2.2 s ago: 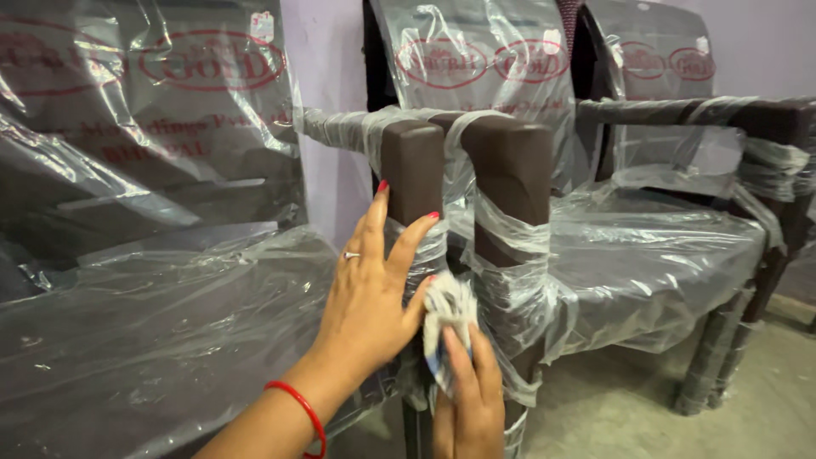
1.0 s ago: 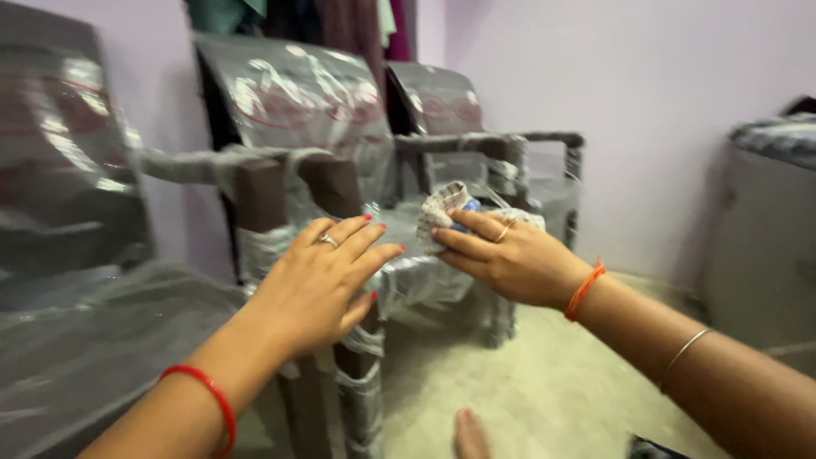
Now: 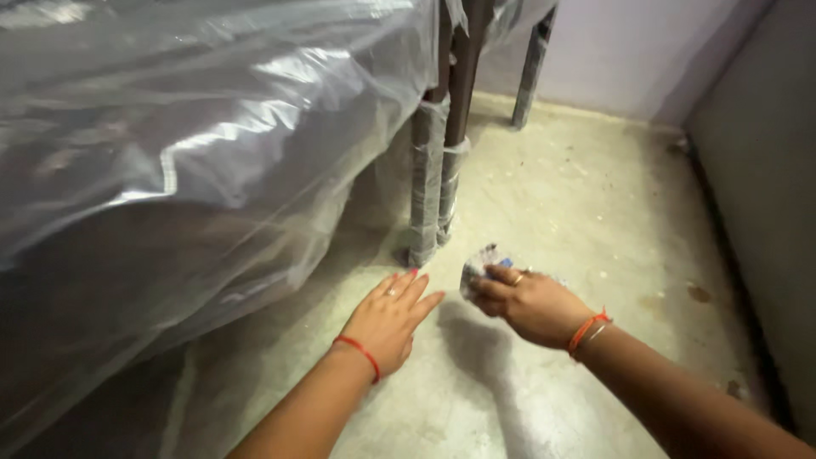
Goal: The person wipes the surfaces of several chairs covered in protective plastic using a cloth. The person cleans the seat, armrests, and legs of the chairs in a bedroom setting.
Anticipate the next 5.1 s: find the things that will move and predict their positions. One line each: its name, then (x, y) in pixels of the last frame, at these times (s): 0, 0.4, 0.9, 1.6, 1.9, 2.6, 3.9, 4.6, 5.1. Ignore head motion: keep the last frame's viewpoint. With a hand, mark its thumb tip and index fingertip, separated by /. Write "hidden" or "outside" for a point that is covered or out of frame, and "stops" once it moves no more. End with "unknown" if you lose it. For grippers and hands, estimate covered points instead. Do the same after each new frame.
white checked cloth with blue stripe: (486, 270) (519, 231) outside outside outside outside outside outside outside
left hand: (407, 330)/(438, 289) (474, 299)/(498, 242) (468, 52)/outside outside outside outside outside outside outside
right hand: (497, 306)/(473, 293) (534, 271)/(509, 258) (530, 38)/(508, 15) outside outside outside outside outside outside

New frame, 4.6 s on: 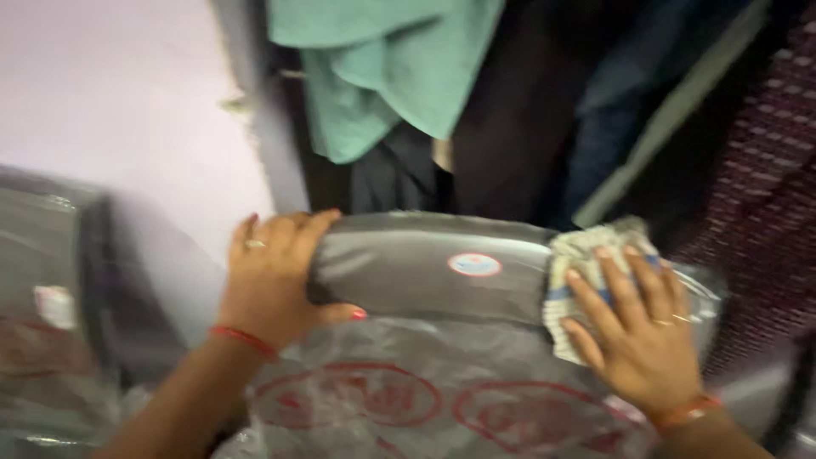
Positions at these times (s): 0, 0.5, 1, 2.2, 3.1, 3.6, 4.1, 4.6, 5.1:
white checked cloth with blue stripe: (602, 283) (351, 256) (258, 270) (317, 263) (339, 363) (395, 351) (426, 389) (503, 355) (513, 411)
left hand: (359, 319)/(334, 210) (316, 318)/(279, 229) (196, 280)/(258, 266) (269, 420)/(261, 400) (268, 418)/(255, 409) (270, 418)/(254, 407) (270, 416)/(252, 407) (264, 420)/(240, 396) (370, 393)/(395, 351)
right hand: (561, 321)/(567, 270) (320, 303)/(305, 251) (221, 310)/(204, 274) (302, 313)/(278, 291) (341, 415)/(324, 400) (382, 396)/(368, 382) (418, 433)/(400, 414) (477, 400)/(465, 373) outside/(491, 443)

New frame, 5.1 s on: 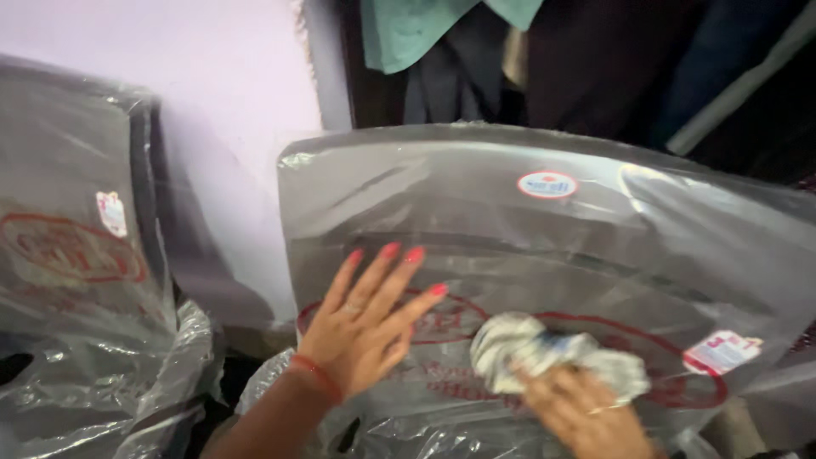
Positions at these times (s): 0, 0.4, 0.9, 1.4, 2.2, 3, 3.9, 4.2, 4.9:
white checked cloth with blue stripe: (556, 357) (604, 341) (683, 318) (737, 242) (697, 376) (668, 402) (668, 402) (783, 309) (596, 365)
left hand: (410, 329)/(440, 285) (481, 332)/(538, 276) (579, 308)/(657, 232) (595, 281)/(618, 163) (614, 279)/(630, 151) (615, 276)/(638, 150) (636, 273)/(642, 150) (632, 271)/(644, 150) (621, 275)/(636, 153)
right hand: (553, 419)/(531, 387) (597, 397)/(574, 359) (669, 394)/(662, 354) (697, 235)/(733, 190) (730, 366)/(766, 358) (683, 395)/(721, 382) (684, 399)/(704, 384) (778, 343)/(799, 306) (573, 390)/(568, 367)

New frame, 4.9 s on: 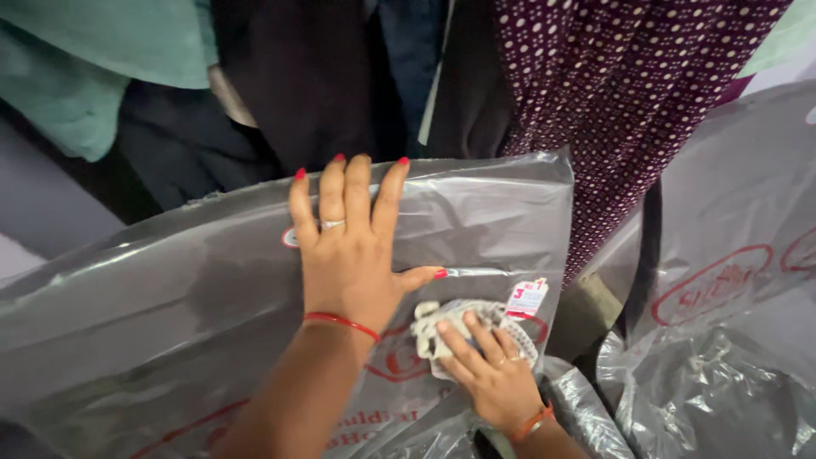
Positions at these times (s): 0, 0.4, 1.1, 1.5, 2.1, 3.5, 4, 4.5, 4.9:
white checked cloth with blue stripe: (469, 335) (475, 277) (417, 292) (402, 293) (351, 336) (250, 372) (313, 415) (316, 425) (370, 366)
left hand: (439, 272)/(397, 158) (412, 284)/(406, 173) (335, 309)/(325, 191) (291, 329)/(270, 210) (295, 321)/(268, 217) (197, 456)/(178, 435) outside/(174, 448) outside/(152, 430) outside/(131, 430)
right hand: (458, 368)/(447, 350) (455, 311)/(445, 280) (411, 339)/(395, 300) (399, 334)/(390, 305) (331, 388)/(321, 352) (256, 417)/(246, 413) (333, 427)/(292, 433) (328, 454)/(301, 446) (374, 396)/(355, 382)

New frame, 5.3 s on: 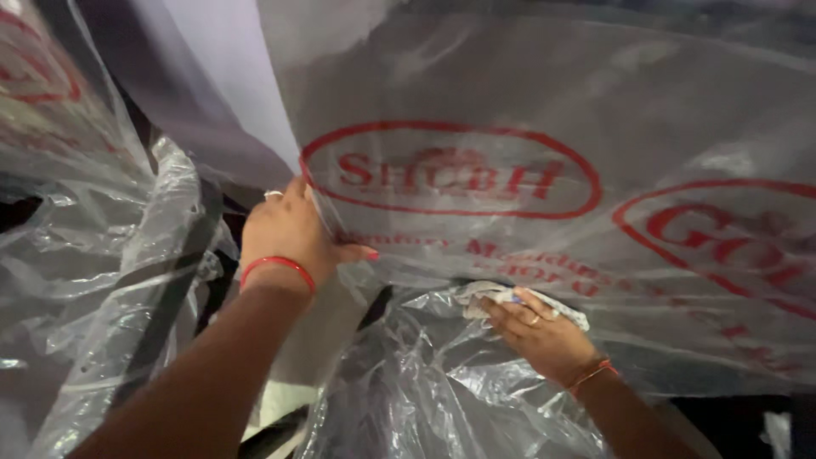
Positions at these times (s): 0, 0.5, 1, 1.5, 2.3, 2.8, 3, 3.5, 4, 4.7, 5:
white checked cloth with blue stripe: (520, 305) (741, 269) (577, 320) (521, 273) (441, 259) (406, 255) (418, 277) (442, 303) (441, 311) (481, 352) (547, 367)
left hand: (371, 263)/(307, 186) (367, 261)/(298, 190) (358, 262)/(294, 198) (357, 264)/(303, 195) (352, 258)/(314, 189) (319, 238)/(316, 191) (347, 254)/(315, 188) (376, 258)/(326, 185) (433, 361)/(432, 308) (435, 359)/(432, 308) (441, 366)/(435, 312)
right hand: (520, 332)/(485, 307) (697, 319)/(673, 285) (598, 362)/(549, 325) (512, 313)/(472, 291) (413, 308)/(392, 288) (401, 278)/(372, 264) (420, 303)/(393, 286) (437, 344)/(415, 317) (468, 342)/(442, 316) (437, 361)/(443, 321) (528, 382)/(513, 333)

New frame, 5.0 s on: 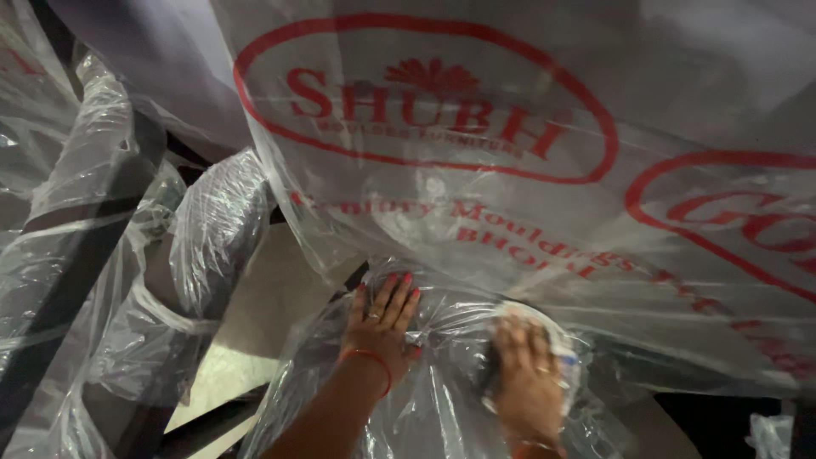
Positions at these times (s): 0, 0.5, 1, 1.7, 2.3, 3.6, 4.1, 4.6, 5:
white checked cloth with blue stripe: (535, 354) (444, 347) (557, 348) (425, 356) (403, 353) (517, 380) outside (383, 364) outside
left hand: (419, 346)/(416, 288) (403, 350)/(415, 295) (422, 350)/(414, 289) (336, 321)/(337, 306) (333, 319)/(333, 306) (308, 339)/(309, 311) (255, 378)/(287, 345) (263, 368)/(286, 334) (276, 368)/(291, 331)
right hand: (513, 369)/(501, 316) (425, 365)/(418, 316) (529, 385)/(528, 327) (399, 392)/(383, 354) (387, 378)/(380, 342) (495, 416)/(489, 363) outside (371, 394)/(349, 358) outside

